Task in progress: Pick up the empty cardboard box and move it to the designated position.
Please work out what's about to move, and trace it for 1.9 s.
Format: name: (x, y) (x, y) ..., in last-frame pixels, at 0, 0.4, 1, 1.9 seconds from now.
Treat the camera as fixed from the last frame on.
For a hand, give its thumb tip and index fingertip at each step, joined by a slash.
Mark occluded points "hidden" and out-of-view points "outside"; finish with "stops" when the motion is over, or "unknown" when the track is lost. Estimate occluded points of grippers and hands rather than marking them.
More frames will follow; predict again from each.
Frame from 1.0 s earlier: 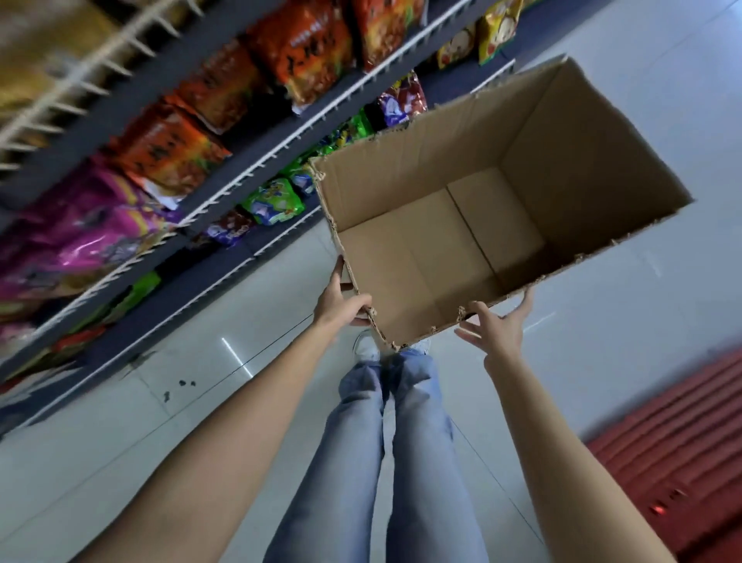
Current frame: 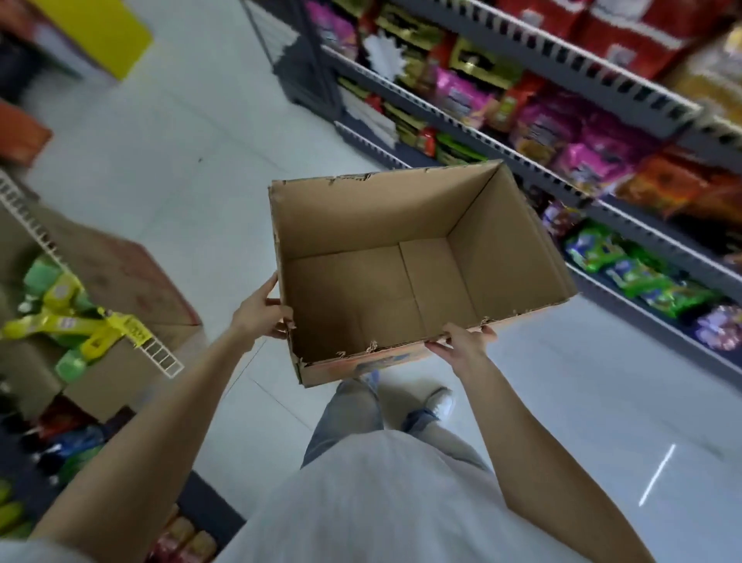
empty open brown cardboard box: (406, 273) (245, 177) (161, 63) (225, 61)
left hand: (291, 313)/(280, 273) (163, 255)/(147, 226) (179, 120)/(148, 129) (255, 104)/(257, 104)
right hand: (442, 333)/(474, 323) (296, 209)/(316, 202) (192, 89)/(219, 95) (294, 67)/(303, 66)

